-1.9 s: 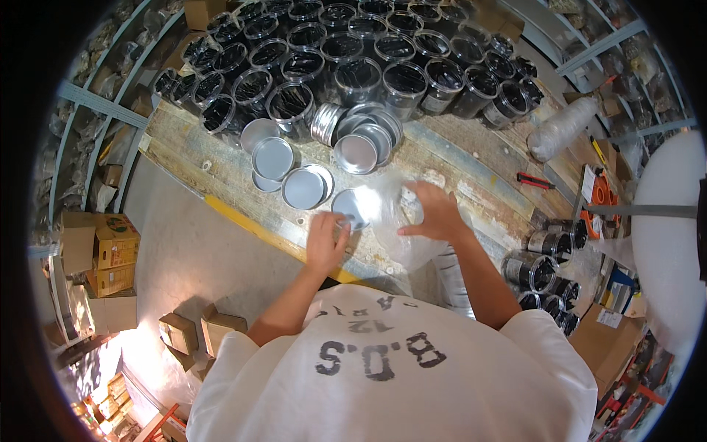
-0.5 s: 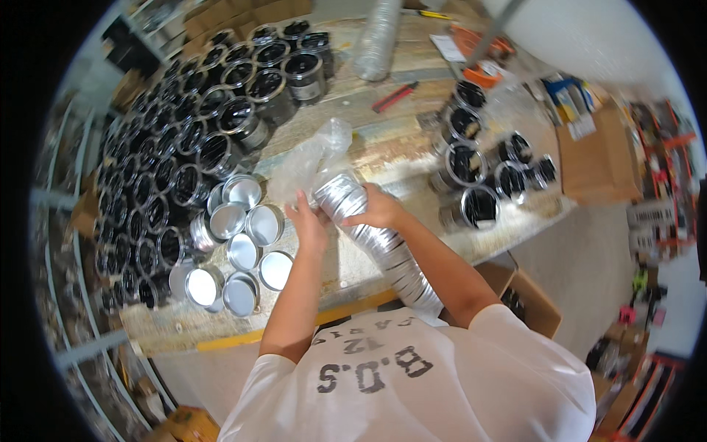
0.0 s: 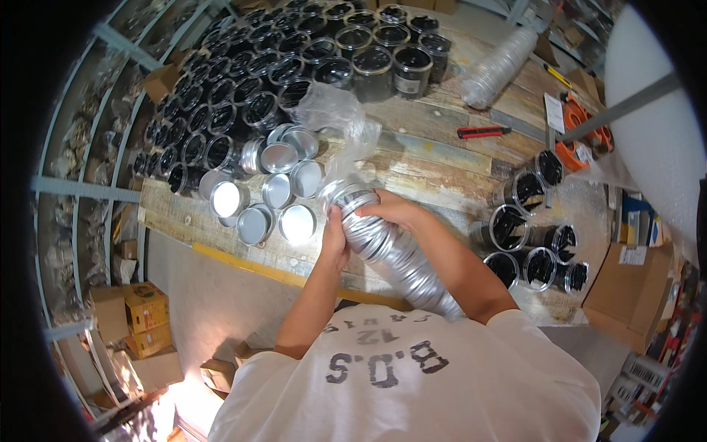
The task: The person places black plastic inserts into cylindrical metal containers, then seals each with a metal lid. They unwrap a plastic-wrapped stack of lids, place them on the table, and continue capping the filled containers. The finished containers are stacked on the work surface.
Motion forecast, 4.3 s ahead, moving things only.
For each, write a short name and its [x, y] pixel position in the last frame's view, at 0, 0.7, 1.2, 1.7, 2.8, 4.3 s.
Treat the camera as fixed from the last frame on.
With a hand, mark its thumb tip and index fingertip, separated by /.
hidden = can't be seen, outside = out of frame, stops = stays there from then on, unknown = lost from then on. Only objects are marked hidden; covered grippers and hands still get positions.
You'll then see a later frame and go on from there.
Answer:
plastic sleeve of metal lids: [387, 245] [384, 231] [379, 232] [376, 231] [404, 206] [400, 238]
left hand: [334, 204]/[351, 200] [345, 196]/[352, 198] [356, 226]/[350, 211] [345, 224]/[348, 226] [393, 243]/[408, 230] [406, 309]/[403, 307]
right hand: [355, 214]/[356, 201] [356, 219]/[359, 203] [368, 248]/[380, 214] [358, 223]/[377, 221] [373, 167]/[371, 170] [351, 196]/[360, 185]

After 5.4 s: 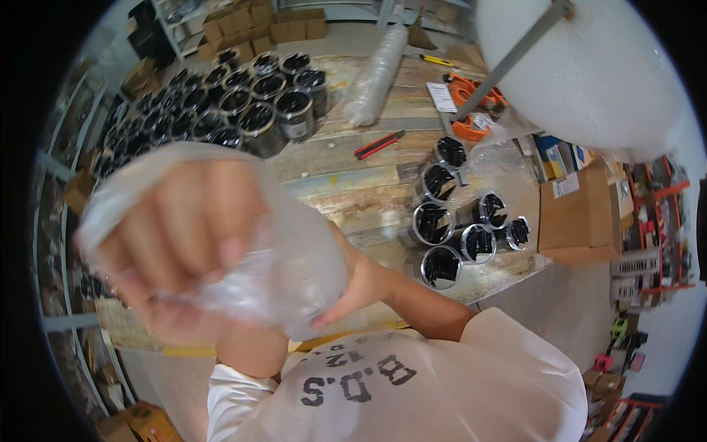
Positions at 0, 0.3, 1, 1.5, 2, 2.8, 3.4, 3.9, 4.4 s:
plastic sleeve of metal lids: [271, 249] [349, 62] [387, 122] stops
clear jar of black inserts: [515, 233] [515, 233] [515, 233] [515, 233] [515, 233] [515, 233] [496, 229] [495, 233] [495, 235]
clear jar of black inserts: [485, 212] [485, 212] [485, 212] [485, 212] [485, 212] [485, 212] [478, 210] [469, 212] [471, 213]
round metal lid: hidden hidden hidden hidden hidden [306, 299] [503, 224] [505, 229] [506, 230]
round metal lid: hidden hidden hidden hidden hidden [293, 301] [482, 205] [469, 209] [471, 207]
stack of metal lids: hidden hidden [239, 240] [249, 245] [255, 235] stops
left hand: [132, 294]/[145, 308] [169, 18]/[250, 34] [288, 252]/[269, 242] [260, 277]/[249, 270] [281, 288]/[290, 287] [301, 311]/[285, 296] [484, 228]/[495, 200] [478, 229]/[486, 208] [484, 224]/[484, 212]
right hand: [320, 327]/[296, 215] [378, 128]/[390, 39] [376, 169]/[353, 149] [280, 265]/[277, 237] [268, 274]/[260, 258] [311, 316]/[308, 271] [489, 239]/[506, 204] [489, 243]/[503, 208] [490, 236]/[499, 209]

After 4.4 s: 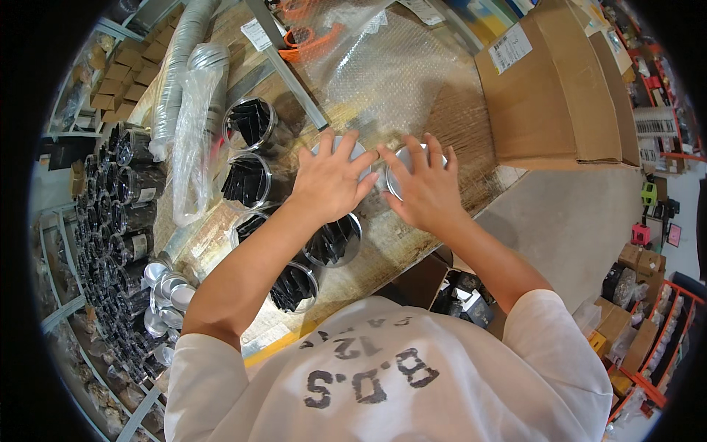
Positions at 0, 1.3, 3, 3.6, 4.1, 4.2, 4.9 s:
clear jar of black inserts: [400, 185] [385, 373] [228, 427] [253, 397] [192, 266] [194, 254] [192, 248]
round metal lid: [412, 172] outside outside outside [158, 238] [164, 226] [175, 249]
left hand: [370, 179]/[369, 156] [315, 364]/[336, 298] [221, 438]/[181, 380] [244, 383]/[275, 336] [177, 299]/[177, 271] [179, 291]/[181, 265] [204, 250]/[180, 250]
right hand: [391, 189]/[383, 147] outside/[462, 365] outside/[195, 439] outside [150, 244]/[147, 226] [156, 235]/[156, 222] [230, 139]/[207, 143]

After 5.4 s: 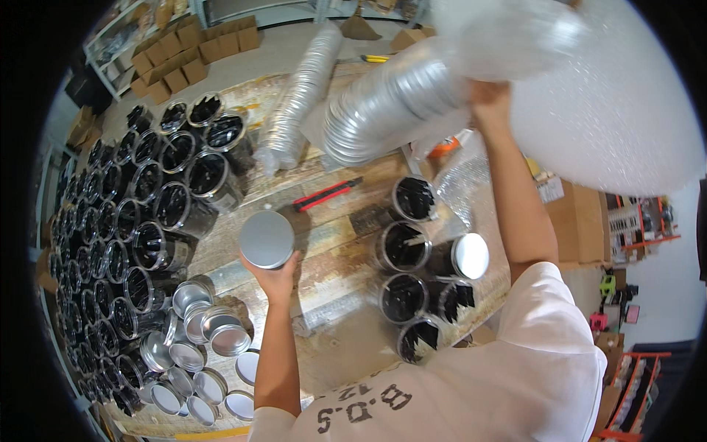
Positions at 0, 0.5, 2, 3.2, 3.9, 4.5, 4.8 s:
plastic sleeve of metal lids: [425, 91] [527, 244] [508, 216] stops
red utility knife: [328, 194] [339, 192] [347, 344] stops
clear jar of black inserts: [402, 246] [402, 246] [402, 246] [402, 246] [395, 235] [343, 249] [346, 243]
clear jar of black inserts: [410, 200] [410, 200] [410, 200] [410, 200] [407, 204] [389, 204] [390, 203]
round metal lid: hidden hidden [256, 352] [267, 356] [394, 227] [331, 240] [300, 245]
round metal lid: hidden hidden hidden [294, 340] [410, 194] [393, 191] [397, 188]
left hand: [297, 252]/[244, 243] [339, 223]/[344, 202] [273, 351]/[231, 342] [284, 357]/[274, 345] [408, 239]/[397, 195] [349, 256]/[344, 209] [309, 237]/[276, 197]
right hand: [464, 83]/[469, 76] [554, 271]/[549, 269] [266, 359]/[251, 329] [290, 362]/[282, 338] [418, 219]/[388, 185] [391, 218]/[365, 185] [388, 216]/[368, 177]

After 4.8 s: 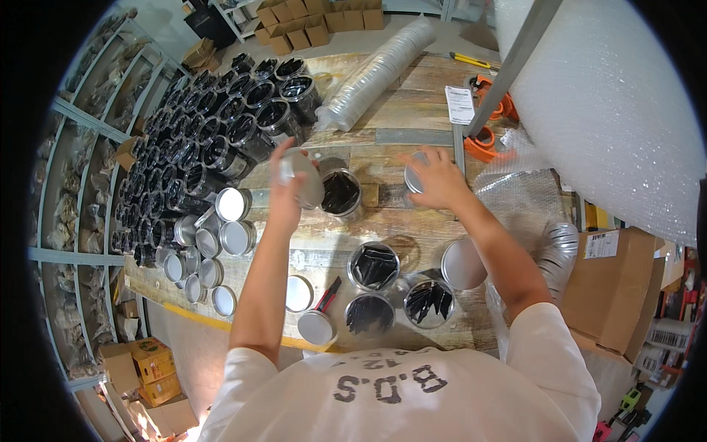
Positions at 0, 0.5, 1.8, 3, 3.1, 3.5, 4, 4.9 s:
clear jar of black inserts: [340, 194] [333, 201] [282, 349] [330, 199] [332, 198] [351, 186] [369, 161] [369, 161]
clear jar of black inserts: [413, 186] [424, 183] [424, 183] [424, 183] [424, 183] [424, 183] [418, 197] [365, 210]
round metal lid: [300, 180] [332, 189] [233, 373] [325, 169] [325, 162] [357, 155] [367, 150] [367, 150]
round metal lid: [423, 173] [427, 173] [427, 173] [427, 173] [427, 173] [427, 173] [429, 186] [432, 193]
left hand: [305, 175]/[299, 141] [318, 193]/[317, 178] [315, 323]/[358, 311] [309, 190]/[339, 185] [314, 193]/[343, 187] [327, 192]/[343, 193] [344, 215]/[355, 211] [325, 216]/[316, 190]
right hand: [411, 199]/[401, 156] [341, 221]/[315, 177] [297, 416]/[236, 393] [322, 200]/[313, 158] [320, 190]/[313, 151] [350, 185]/[347, 143] [430, 214]/[419, 162] [417, 150]/[404, 151]

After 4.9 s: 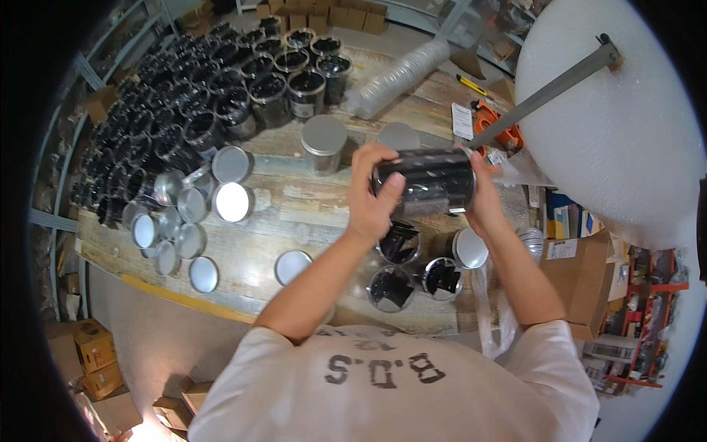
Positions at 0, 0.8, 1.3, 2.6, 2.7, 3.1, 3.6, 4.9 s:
clear jar of black inserts: [424, 183] [397, 195] [427, 172] [440, 168] stops
clear jar of black inserts: [457, 246] [457, 246] [457, 246] [349, 188] [354, 184] [353, 205] [351, 203] [356, 176]
round metal lid: [471, 248] [471, 248] [471, 248] [409, 170] [406, 165] [377, 193] [372, 175] [368, 164]
round metal lid: [472, 181] [431, 165] [440, 162] stops
round metal lid: [232, 201] [232, 201] [232, 201] [232, 201] [232, 201] [232, 201] [232, 201] [235, 237]
left hand: [400, 179]/[392, 155] [364, 175]/[389, 173] [350, 200]/[355, 199] [336, 212]/[306, 165] [336, 208]/[310, 169] [320, 191]/[354, 182] [313, 206]/[331, 198] [234, 239]/[227, 232]
right hand: [476, 146]/[449, 145] [423, 191]/[419, 136] [429, 178]/[433, 144] [393, 148]/[378, 163] [390, 154]/[372, 170] [408, 239]/[348, 198] [365, 190]/[366, 151] [266, 238]/[262, 189]

